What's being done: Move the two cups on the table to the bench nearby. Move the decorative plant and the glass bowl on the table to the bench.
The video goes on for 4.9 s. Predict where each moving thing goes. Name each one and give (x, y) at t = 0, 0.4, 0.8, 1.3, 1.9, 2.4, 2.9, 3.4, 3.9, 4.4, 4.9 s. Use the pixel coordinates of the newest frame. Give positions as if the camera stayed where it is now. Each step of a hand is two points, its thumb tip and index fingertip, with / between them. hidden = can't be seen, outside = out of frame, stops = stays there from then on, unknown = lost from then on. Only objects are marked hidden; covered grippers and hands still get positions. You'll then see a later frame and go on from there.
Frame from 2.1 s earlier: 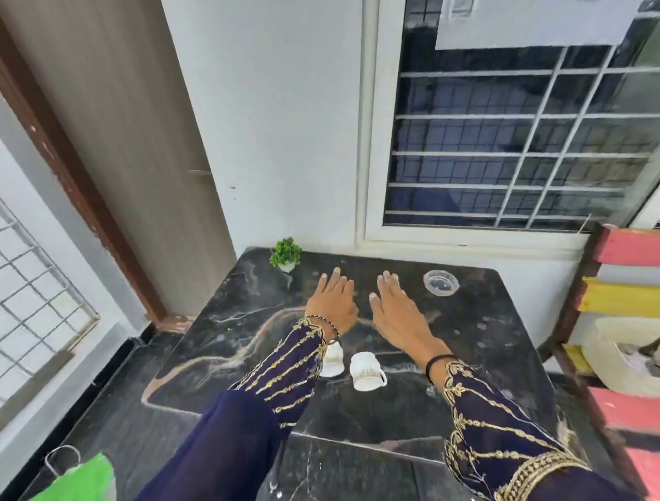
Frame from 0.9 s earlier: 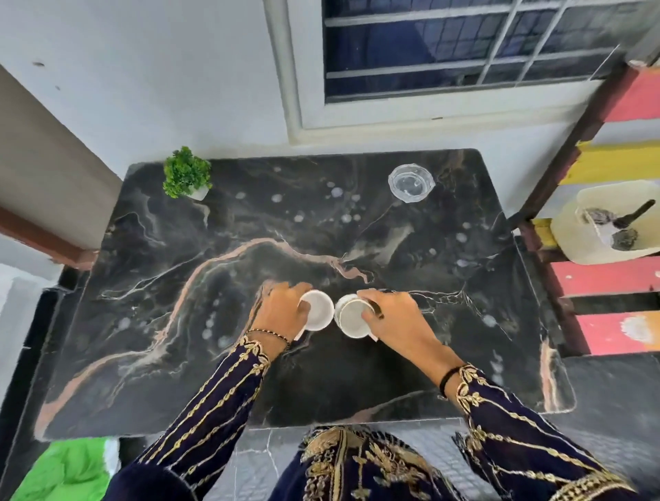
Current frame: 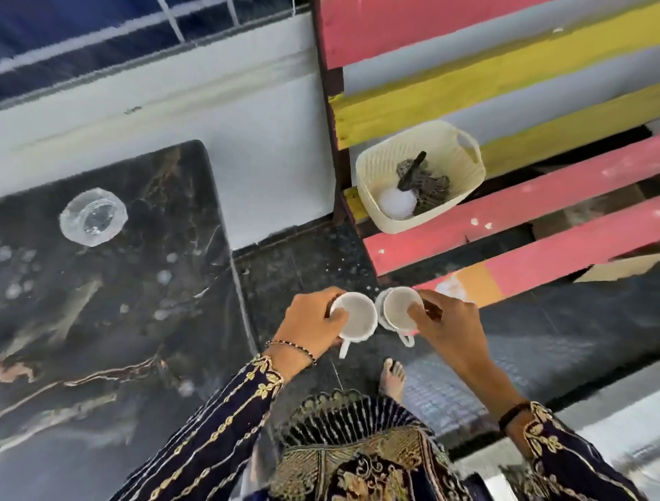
white ceramic cup: (354, 317) (424, 310) stops
white ceramic cup: (400, 309) (452, 298) (454, 298) (455, 293) hidden hidden hidden hidden hidden hidden (457, 296)
clear glass bowl: (94, 217) (94, 217) (94, 217) (94, 217) (94, 217) (94, 217) (94, 217) (94, 217) (78, 217) (108, 215) (147, 270)
left hand: (338, 311)/(349, 297) (415, 307)/(412, 297) (418, 303)/(413, 292) (414, 296)/(397, 295) (233, 292)/(237, 287) outside outside outside outside outside outside
right hand: (413, 305)/(409, 297) (464, 296)/(461, 289) (466, 294)/(462, 287) (459, 287)/(461, 281) (247, 276)/(247, 268) outside outside outside (17, 239)/(33, 241) (92, 226)/(107, 235) (145, 281)/(145, 297)

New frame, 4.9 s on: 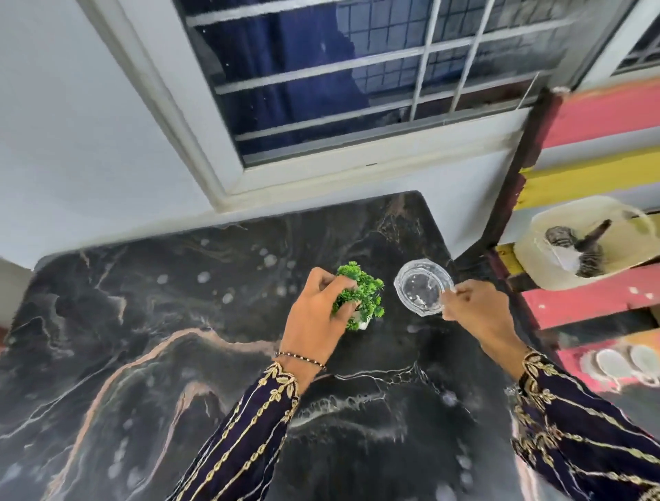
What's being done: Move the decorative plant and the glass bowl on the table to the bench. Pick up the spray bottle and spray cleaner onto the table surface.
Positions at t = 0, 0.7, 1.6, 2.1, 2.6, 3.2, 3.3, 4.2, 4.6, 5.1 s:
small green potted plant: (359, 295) outside outside outside (657, 279) stops
clear glass bowl: (424, 286) outside outside outside outside outside outside outside outside hidden
white spray bottle with black nozzle: (572, 253) (572, 253) (572, 253) (572, 253) (572, 253) (575, 248) (595, 235) outside outside (649, 322)
checkered rag: (589, 259) (589, 259) (589, 259) (589, 259) (589, 259) (589, 259) (589, 259) (615, 227) (637, 260) (616, 326)
left hand: (348, 306)/(354, 290) outside outside outside (659, 265)/outside (586, 256)/(590, 255) (583, 257)/(579, 257) (617, 210)/(605, 217) (645, 237)/(648, 228) outside
right hand: (444, 294)/(445, 306) outside outside outside outside (587, 236)/(602, 227) (609, 224)/(623, 215) outside outside outside/(658, 212)

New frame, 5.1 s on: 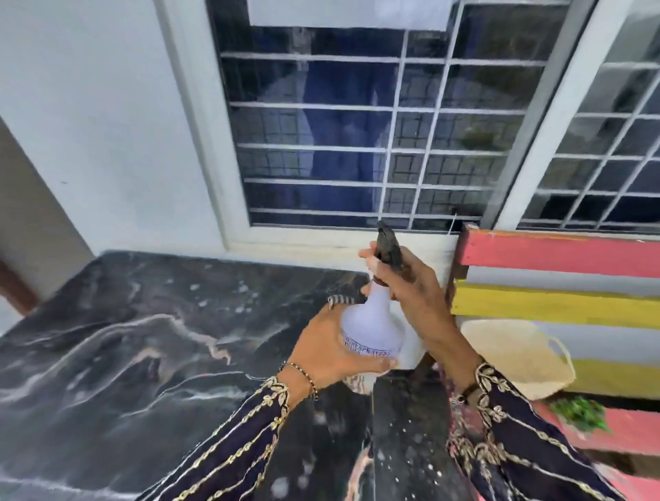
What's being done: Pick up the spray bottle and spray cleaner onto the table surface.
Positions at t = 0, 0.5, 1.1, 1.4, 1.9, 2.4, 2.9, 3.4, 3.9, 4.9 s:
white spray bottle with black nozzle: (374, 315) (284, 328) (177, 314) (168, 309) (159, 329) (141, 367) (205, 382) (232, 351) (239, 312) (293, 351)
checkered rag: (349, 306) (231, 335) (25, 330) outside outside outside outside (15, 372) (63, 322) (80, 353)
left hand: (396, 365)/(375, 322) (264, 327)/(234, 313) (33, 312)/(28, 304) outside outside outside outside (1, 349)/(7, 343) (56, 303)/(58, 298) (73, 332)/(75, 323)
right hand: (371, 263)/(369, 251) (255, 245)/(255, 274) (121, 253)/(143, 289) (112, 248)/(142, 280) (91, 273)/(118, 305) (42, 316)/(79, 347) (106, 335)/(151, 359) (167, 293)/(190, 326) (201, 247)/(221, 272) (252, 280)/(261, 316)

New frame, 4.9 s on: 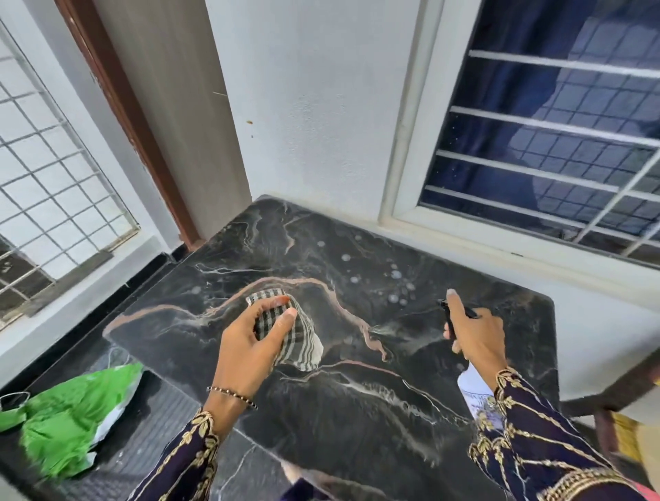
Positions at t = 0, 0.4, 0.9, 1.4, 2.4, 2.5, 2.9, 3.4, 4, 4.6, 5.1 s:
white spray bottle with black nozzle: (477, 384) (487, 477) outside outside outside outside outside outside outside outside outside
checkered rag: (289, 331) (275, 392) (237, 444) (313, 473) (471, 410) (493, 397) (526, 348) (555, 325) (657, 357) outside (650, 390)
left hand: (294, 312)/(291, 300) (278, 365)/(274, 349) (242, 413)/(243, 393) (327, 446)/(328, 423) (488, 388)/(478, 370) (508, 371)/(493, 356) (527, 330)/(518, 318) (556, 307)/(548, 298) outside/(659, 329) outside (653, 385)/(632, 354)
right hand: (454, 289)/(447, 331) (436, 347)/(437, 381) (422, 409)/(430, 446) outside (619, 439)/(599, 473) (615, 413)/(600, 457) (593, 324)/(583, 368) (613, 290)/(591, 327) outside/(657, 402) outside outside

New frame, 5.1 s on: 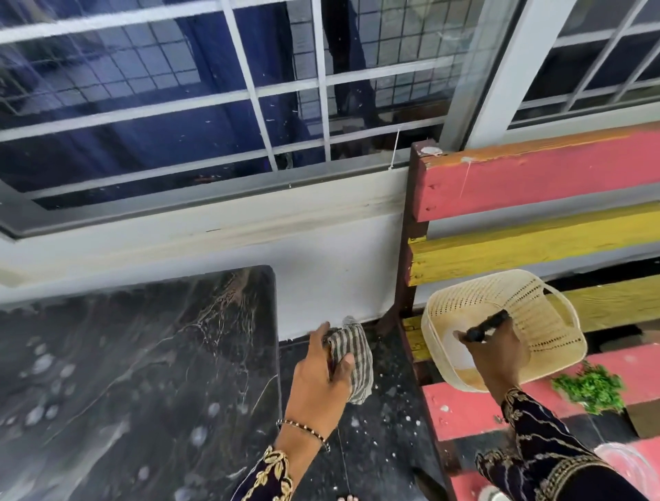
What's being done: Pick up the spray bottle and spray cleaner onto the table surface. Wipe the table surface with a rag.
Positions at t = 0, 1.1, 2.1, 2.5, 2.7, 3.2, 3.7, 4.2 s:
white spray bottle with black nozzle: (462, 346) outside hidden hidden hidden hidden hidden hidden
checkered rag: (352, 359) outside outside outside outside outside outside outside
left hand: (351, 351)/(331, 316) outside outside outside outside outside outside outside
right hand: (455, 338)/(491, 328) outside/(169, 500) outside outside outside outside outside outside

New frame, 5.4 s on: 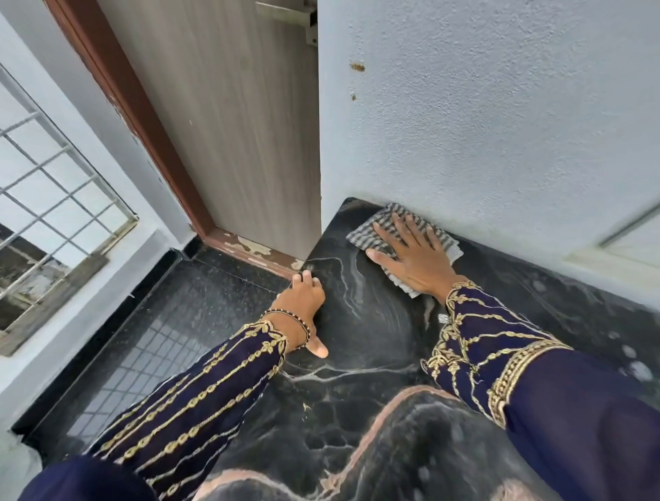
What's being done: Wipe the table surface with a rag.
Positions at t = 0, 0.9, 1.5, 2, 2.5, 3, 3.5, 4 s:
checkered rag: (403, 244) outside outside (435, 358) (449, 254) (502, 278) (488, 431) outside
left hand: (320, 354)/(314, 273) outside outside (409, 441)/(363, 342) (400, 405)/(359, 304) (402, 406)/(358, 303) (407, 445)/(380, 389) outside
right hand: (374, 254)/(378, 224) outside outside (409, 381)/(396, 334) (425, 266)/(418, 236) (478, 291)/(468, 254) (458, 458)/(441, 392) outside

